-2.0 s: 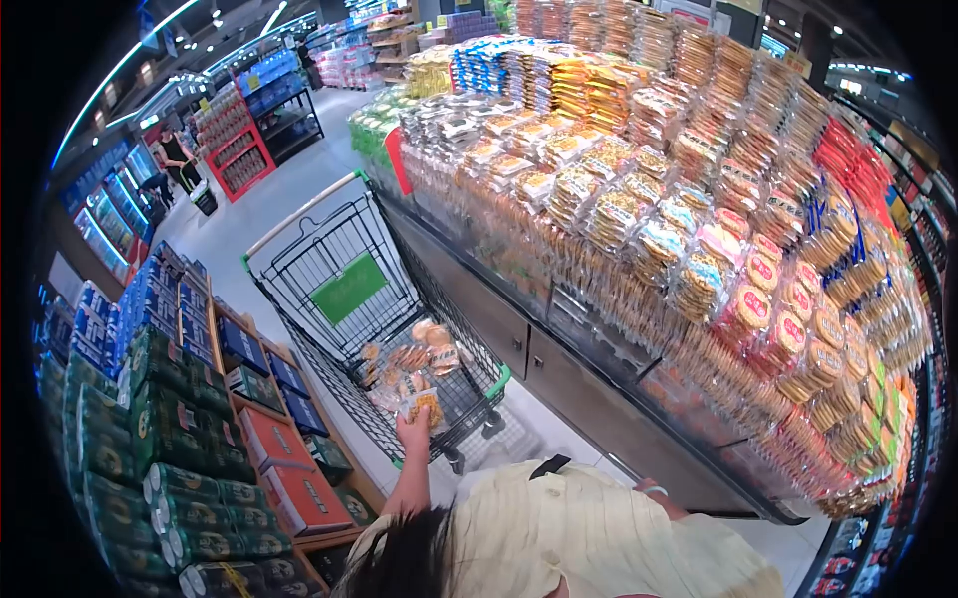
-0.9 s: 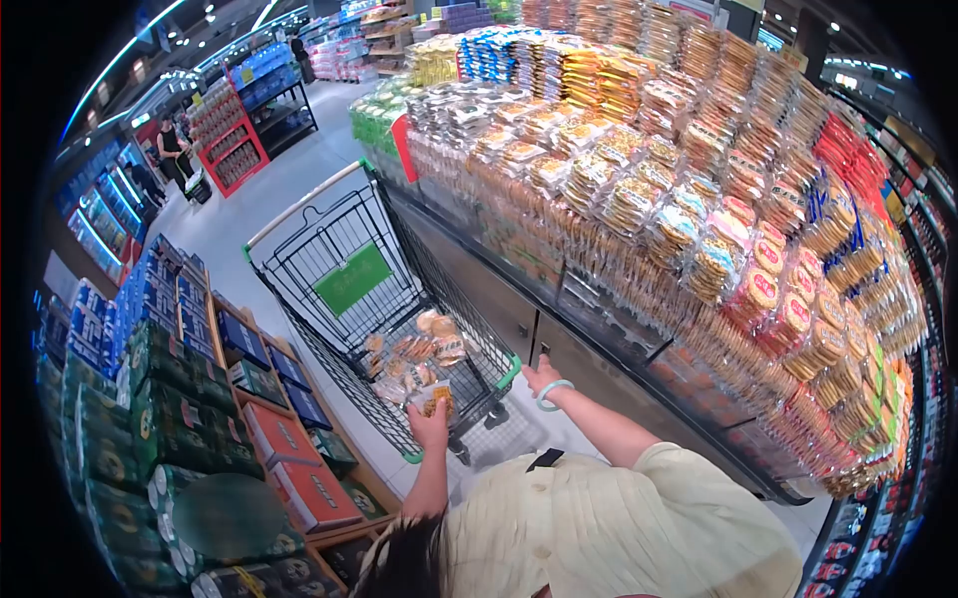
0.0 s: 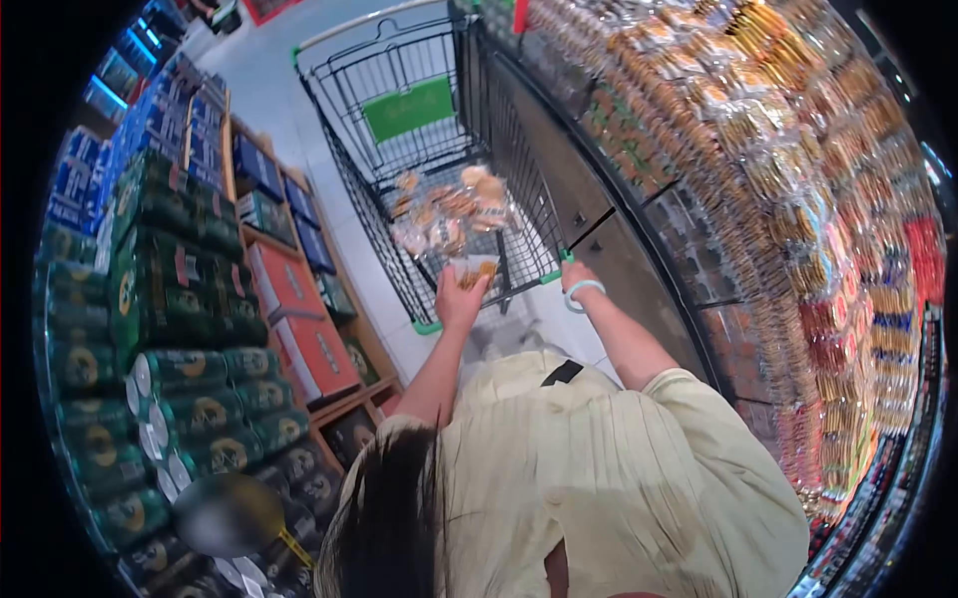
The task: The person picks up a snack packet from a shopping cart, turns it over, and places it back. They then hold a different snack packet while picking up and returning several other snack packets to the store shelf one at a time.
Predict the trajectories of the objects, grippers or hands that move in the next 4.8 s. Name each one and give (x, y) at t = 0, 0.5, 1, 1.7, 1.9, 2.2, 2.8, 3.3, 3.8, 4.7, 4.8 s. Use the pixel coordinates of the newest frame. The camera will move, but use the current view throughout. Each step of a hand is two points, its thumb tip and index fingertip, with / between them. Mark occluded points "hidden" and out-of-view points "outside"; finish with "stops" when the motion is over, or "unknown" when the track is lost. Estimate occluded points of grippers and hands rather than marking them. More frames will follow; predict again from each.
shopping cart with green trim: (434, 176) (428, 161) (427, 138) (426, 127) (424, 125) (420, 121) (412, 107) (404, 90) stops
clear snack packet with orange label: (474, 272) (466, 260) (467, 233) (463, 215) (464, 212) (458, 202) (464, 166) (494, 152) (510, 157) (537, 168) (542, 168)
left hand: (484, 278)/(457, 273) (477, 265)/(451, 264) (479, 240)/(453, 238) (475, 222)/(448, 220) (476, 218)/(450, 216) (467, 206)/(443, 206) (458, 154)/(463, 159) (497, 141)/(506, 145) (518, 146)/(524, 144) (529, 150)/(539, 153) (536, 151)/(544, 154)
right hand: (564, 261)/(569, 273) (555, 256)/(556, 258) (552, 223)/(559, 237) (548, 203)/(556, 216) (546, 200)/(554, 214) (542, 189)/(551, 200) (530, 179)/(542, 184) (504, 173)/(497, 126) (522, 176)/(501, 128) (540, 180)/(547, 136) (544, 179)/(551, 140)

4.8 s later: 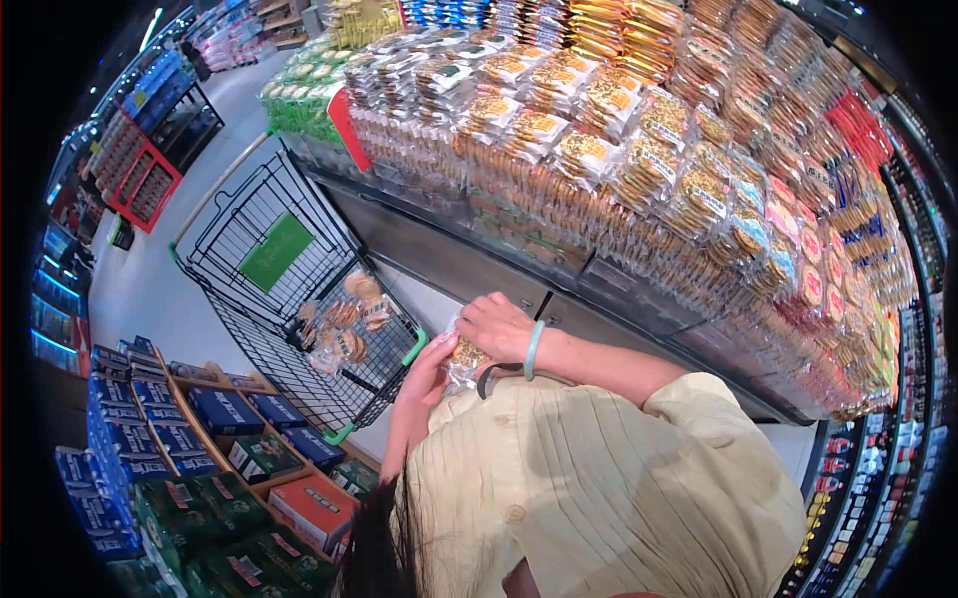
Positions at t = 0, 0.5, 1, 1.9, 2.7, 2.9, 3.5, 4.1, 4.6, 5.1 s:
clear snack packet with orange label: (467, 354) (511, 209) (575, 123) (582, 138) (589, 142) stops
clear snack packet with orange label: hidden (468, 333) (454, 348) (454, 354) (464, 327) (466, 337) (477, 344) (541, 110) (537, 115) (537, 117)
left hand: (451, 339)/(461, 330) (442, 318)/(460, 315) (435, 340)/(447, 333) (435, 348)/(445, 341) (421, 312)/(454, 310) (429, 310)/(459, 305) (433, 318)/(481, 317) (455, 340)/(471, 333) (445, 347)/(460, 340) (443, 348)/(457, 341)
right hand: (475, 367)/(458, 325) (505, 243)/(513, 194) (557, 143)/(586, 118) (567, 160)/(595, 130) (498, 304)/(455, 264) (496, 340)/(437, 310) (505, 356)/(467, 319) (532, 131)/(562, 106) (527, 133)/(555, 104) (535, 128)/(554, 103)

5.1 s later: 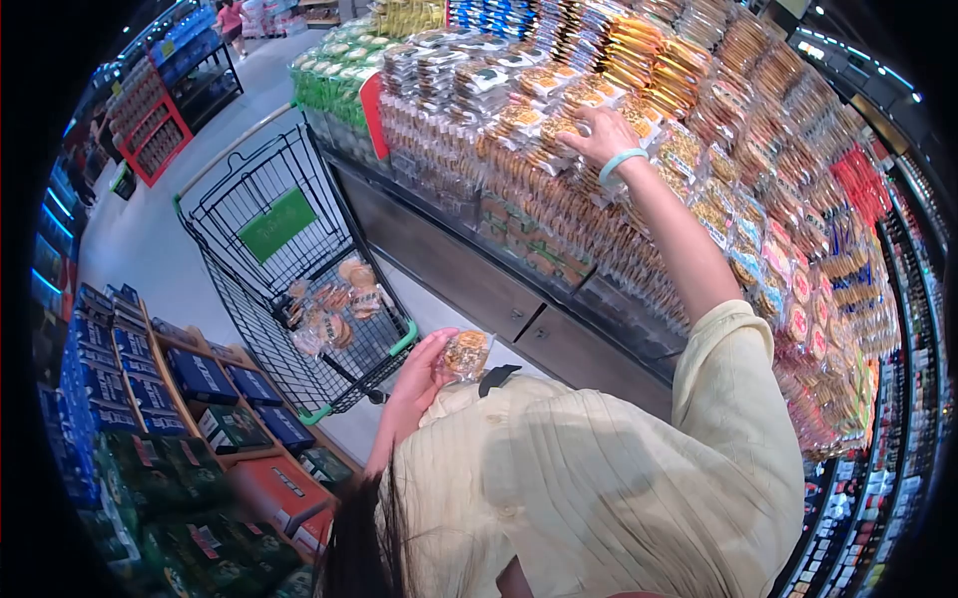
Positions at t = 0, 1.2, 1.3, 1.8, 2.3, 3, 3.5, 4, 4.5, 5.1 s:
clear snack packet with orange label: (465, 354) (463, 319) (468, 321) (471, 332) (505, 133) (513, 102) (507, 102) (509, 104) hidden hidden
left hand: (443, 338)/(456, 333) (447, 313)/(442, 289) (453, 311)/(448, 287) (458, 314)/(461, 290) (409, 322)/(422, 310) (393, 359)/(403, 355) (390, 362)/(398, 357) (393, 362)/(402, 359) (397, 365)/(402, 361) (373, 370)/(361, 378)
right hand: (562, 141)/(582, 122) (500, 307)/(463, 266) (495, 327)/(450, 283) (494, 352)/(462, 314) (494, 157)/(525, 134) (500, 119)/(532, 100) (496, 120)/(530, 101) (504, 116)/(514, 98) (511, 120)/(515, 95) (452, 281)/(446, 260)

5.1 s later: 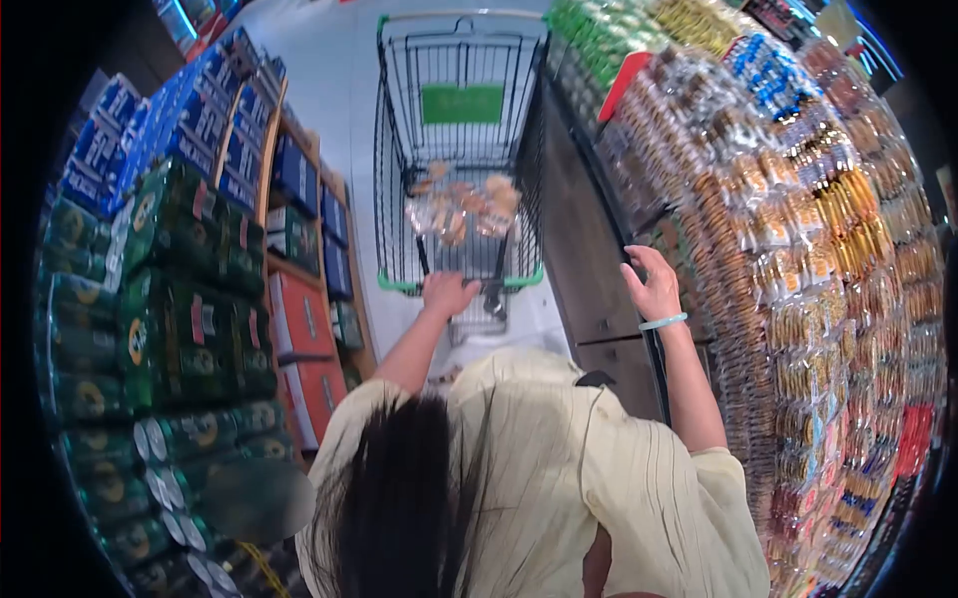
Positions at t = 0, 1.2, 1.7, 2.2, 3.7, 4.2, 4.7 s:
shopping cart with green trim: (461, 161) (471, 193) (476, 211) (476, 211) (477, 196) (474, 200) (477, 170)
round peanut cracker packet with black lettering: hidden hidden hidden hidden hidden (509, 213) (557, 269)
left hand: (478, 284)/(459, 282) (503, 309)/(489, 311) (467, 252)/(445, 256) (476, 260)/(464, 264) (491, 249)/(486, 250) (502, 207)/(506, 199) (553, 265)/(553, 252)
right hand: (625, 269)/(631, 249) (556, 323)/(567, 289) (563, 323)/(571, 289) (562, 327)/(571, 299) (559, 325)/(568, 301) (558, 324)/(570, 298) (604, 283)/(625, 258)

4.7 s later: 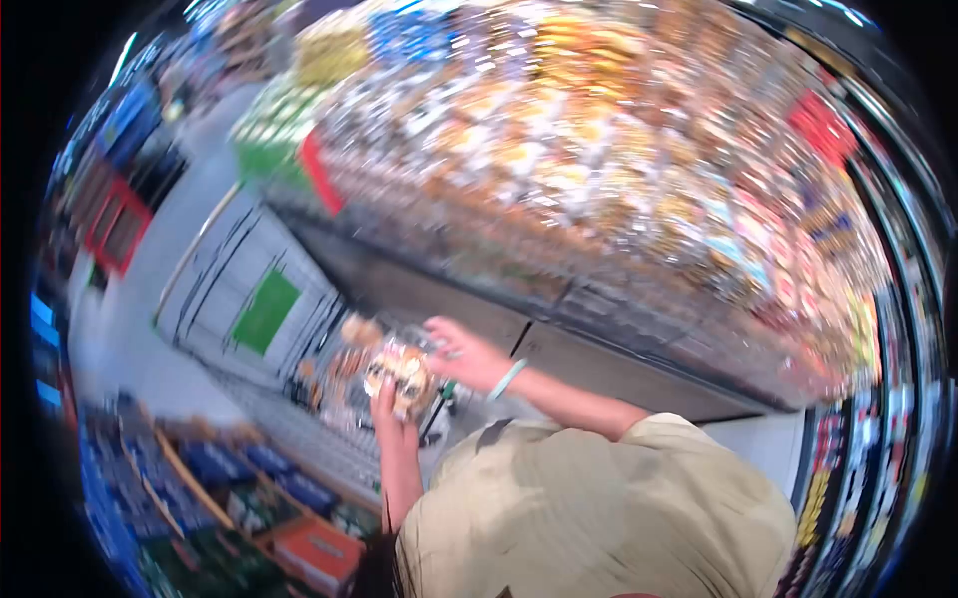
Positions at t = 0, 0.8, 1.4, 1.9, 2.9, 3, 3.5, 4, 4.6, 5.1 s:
round peanut cracker packet with black lettering: (400, 378) (469, 337) (494, 326) (494, 331) (488, 305) (491, 306) (703, 174) (759, 137) (780, 148) (735, 89)
stack of round peanut cracker packets with black lettering: hidden hidden hidden hidden (442, 344) (443, 344) (468, 347) (515, 356) (550, 360) (557, 362)
left hand: (391, 383)/(387, 368) (480, 341)/(468, 319) (460, 333)/(487, 313) (462, 340)/(484, 315) (405, 347)/(432, 325) (404, 350)/(434, 328) (429, 347)/(458, 327) (479, 360)/(498, 340) (521, 367)/(534, 347) (530, 366)/(543, 348)
right hand: (427, 366)/(427, 325) (468, 386)/(497, 308) (496, 366)/(516, 293) (500, 368)/(514, 291) (481, 340)/(496, 280) (481, 341)/(501, 280) (691, 210)/(722, 152) (754, 161)/(766, 120) (779, 175)/(787, 133) (736, 114)/(741, 75)

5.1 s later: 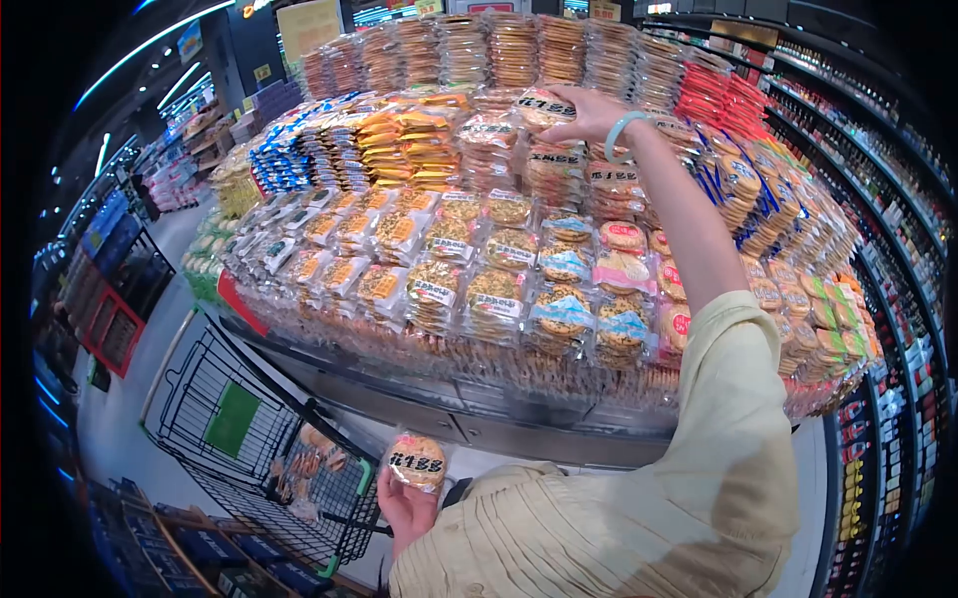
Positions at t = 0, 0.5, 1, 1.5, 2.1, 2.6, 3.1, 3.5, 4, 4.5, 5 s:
round peanut cracker packet with black lettering: (545, 108) (494, 114) (517, 101) (656, 57) (666, 77) (683, 80) (721, 127) (730, 137) (720, 177) (553, 381) (482, 431)
stack of round peanut cracker packets with black lettering: (416, 462) (407, 470) (414, 458) (421, 451) (414, 452) (409, 459) (411, 463) (410, 463) (406, 462) (420, 444) (441, 460)
left hand: (383, 468)/(403, 449) (376, 477)/(393, 458) (385, 460)/(404, 444) (390, 452)/(410, 438) (384, 456)/(405, 440) (382, 459)/(402, 445) (383, 454)/(408, 443) (382, 454)/(405, 442) (378, 456)/(400, 439) (382, 435)/(415, 412) (400, 447)/(433, 421)
right hand: (547, 139)/(554, 86) (498, 143)/(501, 89) (523, 135)/(530, 74) (647, 92)/(662, 40) (654, 110)/(676, 55) (657, 125)/(700, 44) (699, 169)/(756, 98) (709, 177)/(766, 112) (710, 223)/(753, 144) (583, 419)/(553, 330) (513, 458)/(476, 401)

